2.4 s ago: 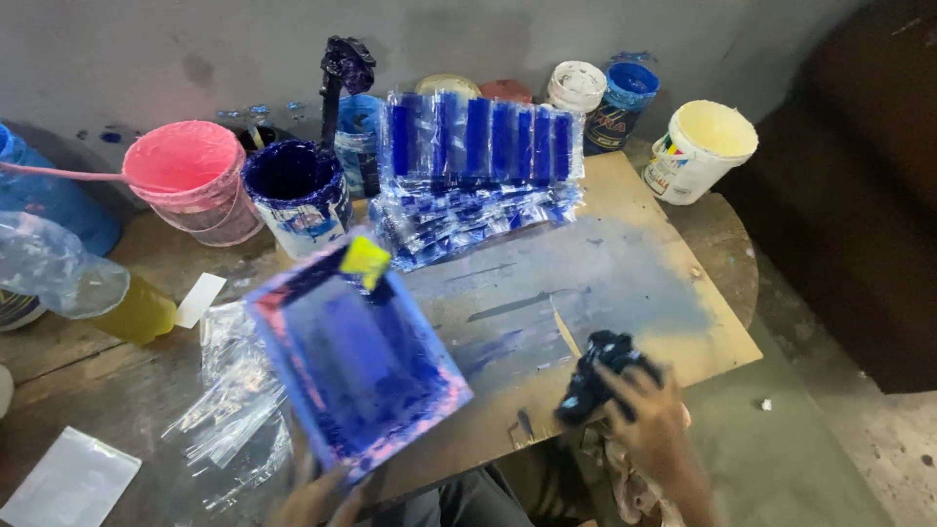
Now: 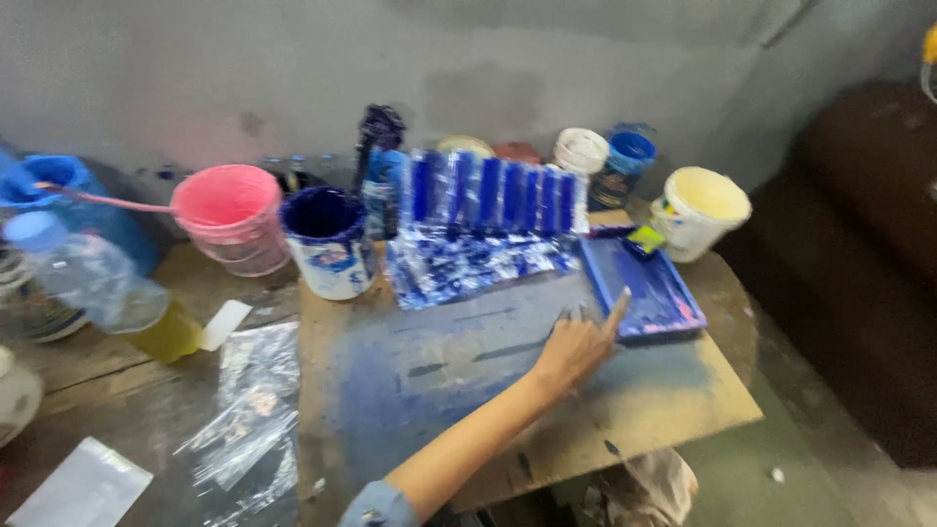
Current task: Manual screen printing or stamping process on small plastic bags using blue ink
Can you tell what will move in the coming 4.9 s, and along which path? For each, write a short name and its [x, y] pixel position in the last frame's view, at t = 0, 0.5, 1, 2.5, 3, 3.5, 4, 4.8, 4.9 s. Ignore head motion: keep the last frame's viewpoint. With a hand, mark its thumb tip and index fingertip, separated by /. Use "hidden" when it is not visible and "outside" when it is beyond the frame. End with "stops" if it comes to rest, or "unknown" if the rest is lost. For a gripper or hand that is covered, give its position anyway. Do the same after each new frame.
dark patterned rag: hidden [426, 394] [38, 389] outside stops
long strip of clear plastic bags: [239, 446] [239, 446] [239, 446] [193, 374] [204, 359] [323, 348] [356, 348] [340, 359] [368, 354]
clear plastic bag sheet: hidden hidden hidden [188, 367] [205, 353] [326, 340] [350, 332] [277, 353] [231, 360]
left hand: [618, 348]/[628, 298] [443, 377]/[460, 359] [131, 364]/[100, 341] [185, 354]/[166, 352] [172, 337]/[166, 340] [311, 340]/[307, 331] [337, 337]/[333, 339] [238, 323]/[234, 321] [190, 327]/[183, 324]

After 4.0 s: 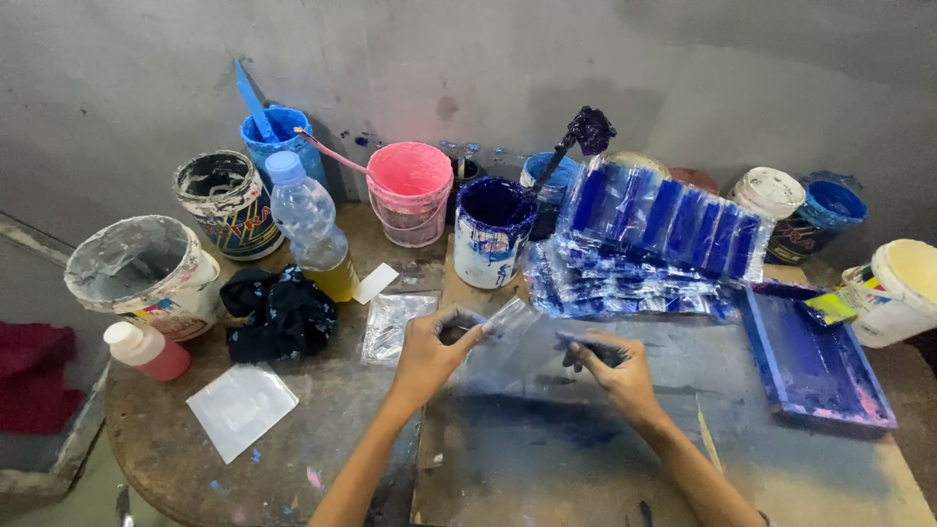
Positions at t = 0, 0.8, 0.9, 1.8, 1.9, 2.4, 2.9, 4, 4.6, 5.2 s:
long strip of clear plastic bags: [515, 344] [500, 349] [516, 352] [561, 361] [560, 363] [574, 367] [579, 370] [591, 379] stops
clear plastic bag sheet: [498, 325] [430, 326] [391, 321] [318, 319] [333, 348] [343, 367] stops
ink-coated stirring spatula: [564, 151] [564, 151] [564, 151] [564, 151] [564, 151] [564, 151] [564, 151] [564, 151] [564, 151] [515, 160]
left hand: [492, 327]/[487, 328] [410, 289]/[407, 286] [372, 282]/[368, 278] [269, 296]/[262, 290] [273, 291]/[258, 282] [503, 367]/[510, 349] [517, 393]/[527, 375] [514, 386]/[522, 361] [502, 279]/[432, 208] [497, 277]/[450, 218]
right hand: [563, 345]/[560, 349] [570, 337]/[577, 350] [576, 336]/[575, 339] [636, 352]/[647, 349] [641, 354]/[653, 357] [613, 350]/[629, 342] [602, 387]/[630, 363] [631, 389]/[658, 358] [595, 302]/[606, 288] [517, 105]/[562, 88]

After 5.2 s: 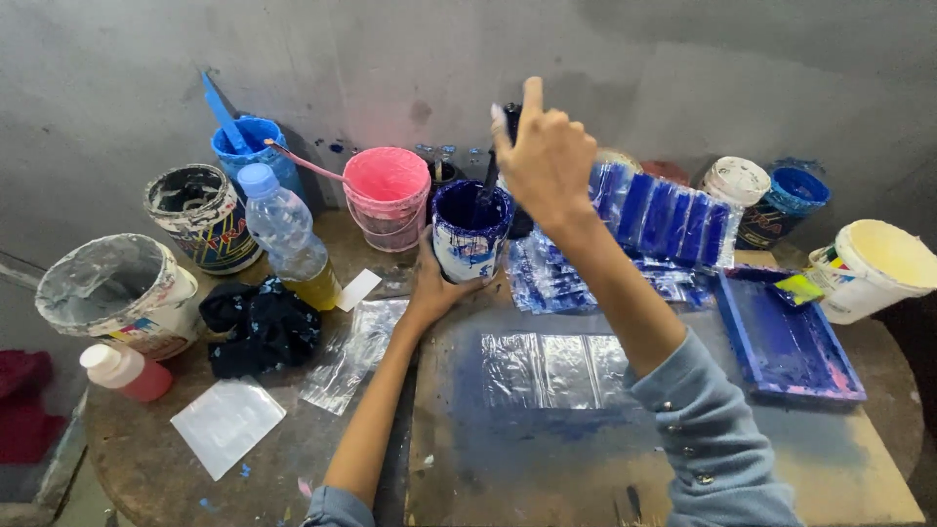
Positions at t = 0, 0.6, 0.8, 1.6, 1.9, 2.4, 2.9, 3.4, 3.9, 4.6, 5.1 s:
white can of dark blue ink: [470, 231] [479, 255] [485, 254] [487, 257] [492, 270] stops
ink-coated stirring spatula: [496, 164] [537, 251] [563, 252] [543, 246] [551, 260] [579, 270] [581, 297] [581, 280] [584, 283] [589, 299] [580, 308]
left hand: [485, 279]/[435, 223] [495, 296]/[442, 228] [491, 298]/[442, 230] [491, 298]/[447, 234] [493, 302]/[453, 241] [496, 302]/[459, 238] [498, 296]/[455, 237] [499, 295]/[457, 239] [499, 295]/[460, 243] [495, 292]/[462, 242] [495, 292]/[455, 237]
right hand: [496, 111]/[538, 93] [530, 233]/[545, 243] [559, 228]/[567, 244] [523, 228]/[550, 225] [568, 251]/[573, 259] [594, 265]/[597, 272] [592, 331]/[609, 299] [633, 279]/[636, 292] [645, 288]/[651, 311] [628, 317]/[636, 310] [599, 335]/[610, 318]

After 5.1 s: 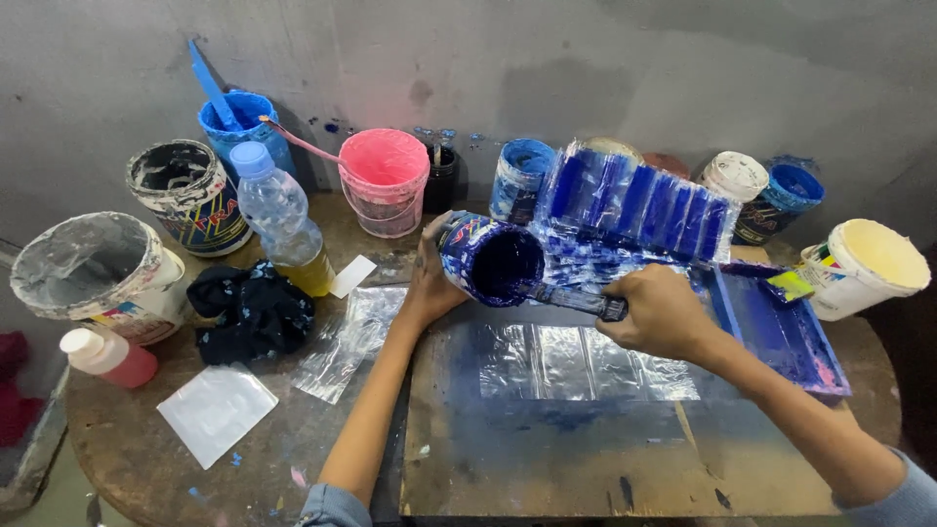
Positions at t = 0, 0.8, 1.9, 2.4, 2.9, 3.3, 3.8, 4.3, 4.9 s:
white can of dark blue ink: [492, 259] [491, 253] [494, 255] [497, 262] [496, 264] [495, 256] [489, 245] [482, 235] [466, 226]
ink-coated stirring spatula: [574, 299] [571, 292] [548, 257] [579, 270] [578, 284] [570, 296] [545, 283] [550, 258] [550, 231]
left hand: [489, 281]/[450, 224] [493, 283]/[449, 226] [487, 283]/[449, 227] [492, 286]/[457, 229] [490, 283]/[457, 235] [490, 285]/[450, 229] [484, 285]/[441, 216] [491, 282]/[434, 213] [484, 275]/[424, 215]
right hand: [594, 327]/[604, 310] [581, 319]/[604, 334] [586, 256]/[601, 287] [605, 291]/[615, 275] [601, 307]/[609, 290] [579, 315]/[598, 327] [570, 306]/[605, 335] [577, 280]/[606, 306] [588, 253]/[627, 281]

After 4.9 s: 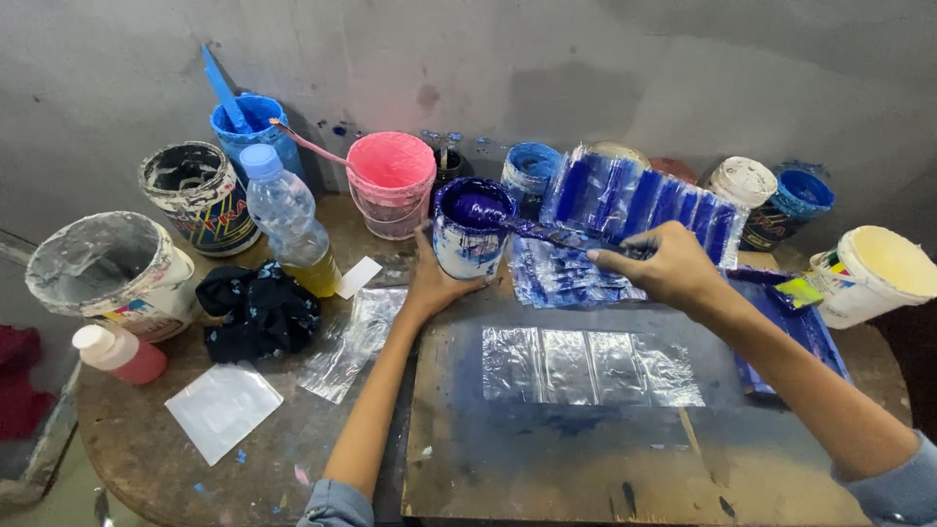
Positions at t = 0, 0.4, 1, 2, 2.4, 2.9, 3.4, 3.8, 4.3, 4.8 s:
blue screen printing frame: [785, 332] [785, 332] [785, 332] [785, 332] [785, 332] [771, 341] [812, 346] [655, 368] [504, 378] [494, 368]
small yellow squeegee: [796, 293] [796, 293] [796, 293] [796, 293] [796, 293] [795, 302] [844, 312] [686, 303] [536, 316] [526, 310]
ink-coated stirring spatula: [556, 234] [573, 197] [570, 189] [497, 152] [489, 162] stops
left hand: [490, 277]/[431, 217] [489, 276]/[431, 218] [489, 280]/[430, 221] [485, 278]/[434, 222] [484, 276]/[412, 218] [431, 256]/[404, 236] [422, 251]/[412, 237] [459, 257]/[458, 262] [471, 298]/[466, 280] [456, 294]/[447, 278]
right hand: [594, 257]/[633, 284] [619, 219]/[647, 238] [598, 203]/[616, 161] [470, 212]/[451, 157] [755, 277]/[772, 236] [818, 358]/[833, 356] [862, 375]/[873, 374] [716, 386]/[730, 395] [554, 388]/[568, 366] [544, 378]/[559, 361]

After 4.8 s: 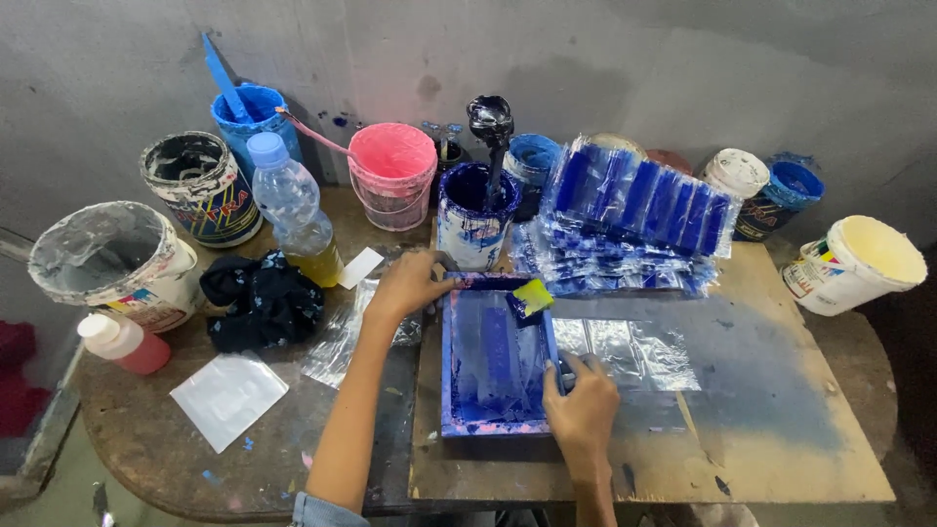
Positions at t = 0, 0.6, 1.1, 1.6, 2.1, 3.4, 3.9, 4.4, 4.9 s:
ink-coated stirring spatula: [495, 149] [495, 149] [495, 149] [495, 149] [500, 149] [655, 147] [657, 171] [662, 153] [665, 154]
left hand: [461, 284]/[451, 268] [455, 286]/[446, 269] [461, 282]/[442, 267] [480, 257]/[418, 195] [483, 258]/[423, 205] [455, 245]/[420, 215] stops
right hand: [548, 365]/[562, 349] [545, 369]/[560, 353] [557, 359]/[582, 345] [523, 215]/[527, 144] [483, 128]/[483, 91] [762, 85]/[801, 64] [784, 159]/[833, 156] [795, 161]/[820, 157] [795, 160]/[816, 154]

